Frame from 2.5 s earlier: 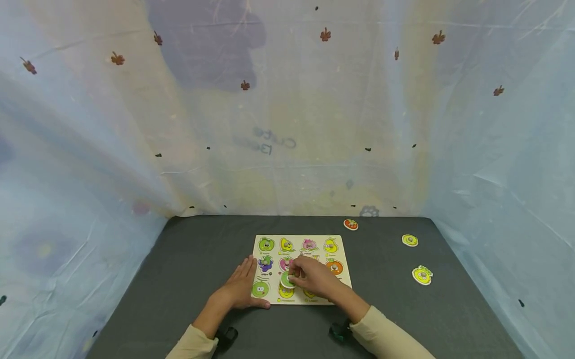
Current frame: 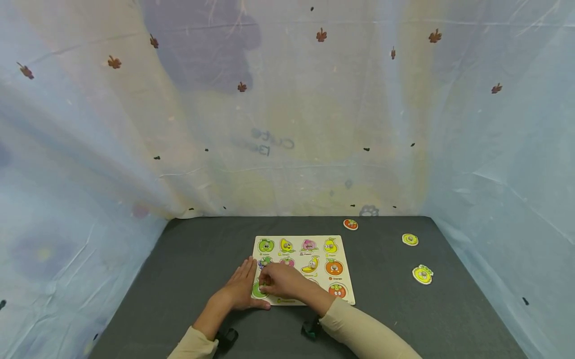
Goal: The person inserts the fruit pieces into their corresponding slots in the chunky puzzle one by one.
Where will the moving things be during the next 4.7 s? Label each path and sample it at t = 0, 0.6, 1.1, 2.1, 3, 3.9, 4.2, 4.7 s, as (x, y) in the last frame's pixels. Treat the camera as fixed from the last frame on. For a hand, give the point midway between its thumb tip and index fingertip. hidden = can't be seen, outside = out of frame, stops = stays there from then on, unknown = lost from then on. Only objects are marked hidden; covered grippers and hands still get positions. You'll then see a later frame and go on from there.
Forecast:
right hand: (257, 290) (271, 285) (289, 274) (331, 266) (363, 267) (396, 271) (410, 269) (421, 273)

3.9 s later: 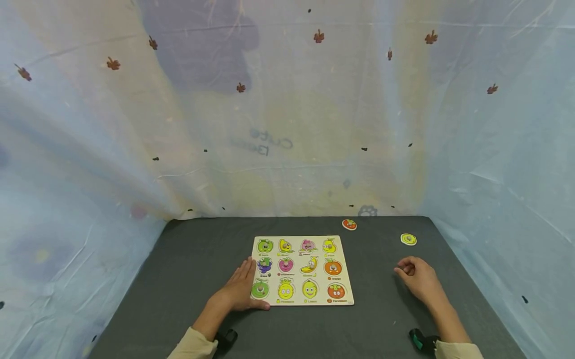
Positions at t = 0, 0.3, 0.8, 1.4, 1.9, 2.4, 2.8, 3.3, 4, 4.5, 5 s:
yellow pineapple puzzle piece: (421, 274) (421, 274) (421, 274) (420, 274) (407, 267) (388, 263) (372, 264) (357, 265) (332, 271) (318, 279) (306, 284)
right hand: (395, 270) (408, 268) (420, 272) (422, 274) (408, 268) (387, 265) (371, 267) (355, 267) (328, 272) (314, 279) (302, 285)

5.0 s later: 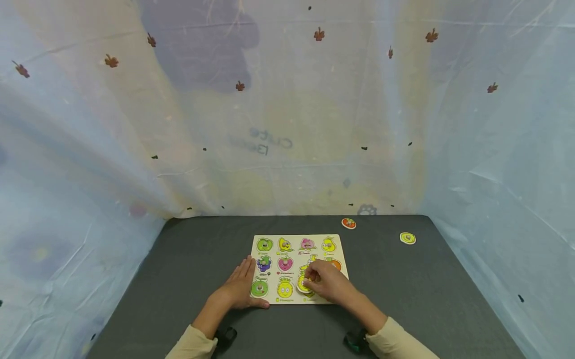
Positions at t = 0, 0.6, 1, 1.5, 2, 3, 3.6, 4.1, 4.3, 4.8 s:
yellow pineapple puzzle piece: (305, 283) (293, 287) (287, 287) stops
right hand: (301, 284) (289, 288) (285, 288) (282, 288) (282, 289) (291, 288) (307, 276) (331, 263) (338, 260) (359, 250)

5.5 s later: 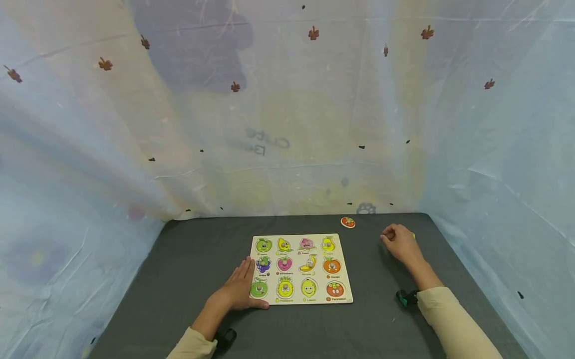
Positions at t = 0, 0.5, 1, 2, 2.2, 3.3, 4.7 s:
yellow lemon puzzle piece: (407, 236) (407, 236) (407, 236) (406, 237) (403, 237) (379, 236) (348, 247)
right hand: (380, 239) (391, 234) (402, 233) (408, 237) (404, 238) (378, 236) (345, 247)

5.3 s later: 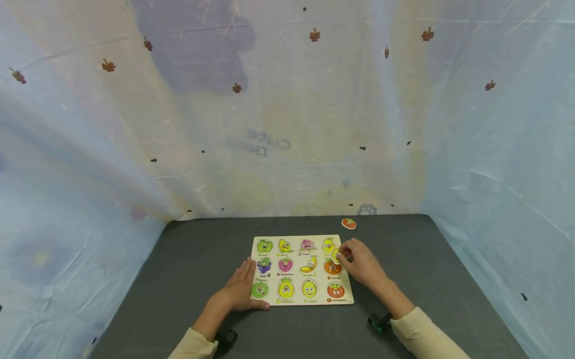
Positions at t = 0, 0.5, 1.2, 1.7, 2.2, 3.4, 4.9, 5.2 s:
yellow lemon puzzle piece: (339, 256) (330, 265) (319, 277) (313, 287) stops
right hand: (335, 258) (326, 267) (315, 279) (308, 289) (305, 291) (305, 290) (331, 248) (338, 241)

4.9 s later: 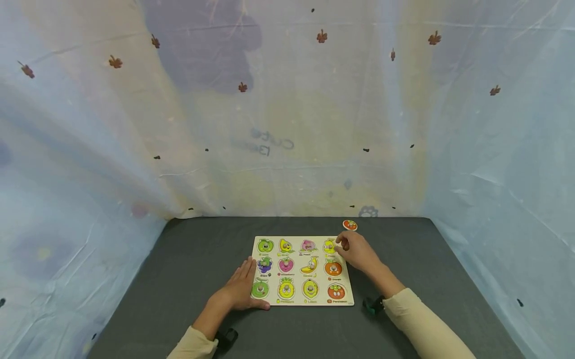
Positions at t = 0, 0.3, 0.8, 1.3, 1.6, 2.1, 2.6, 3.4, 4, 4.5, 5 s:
red-orange persimmon puzzle piece: (350, 225) (350, 225) (350, 225) (350, 225) (350, 225) (350, 226) (350, 226) (347, 233) (343, 241) (341, 249) (337, 266)
right hand: (332, 249) (340, 242) (349, 233) (351, 230) (349, 228) (348, 226) (349, 226) (345, 233) (342, 242) (338, 251) (335, 267)

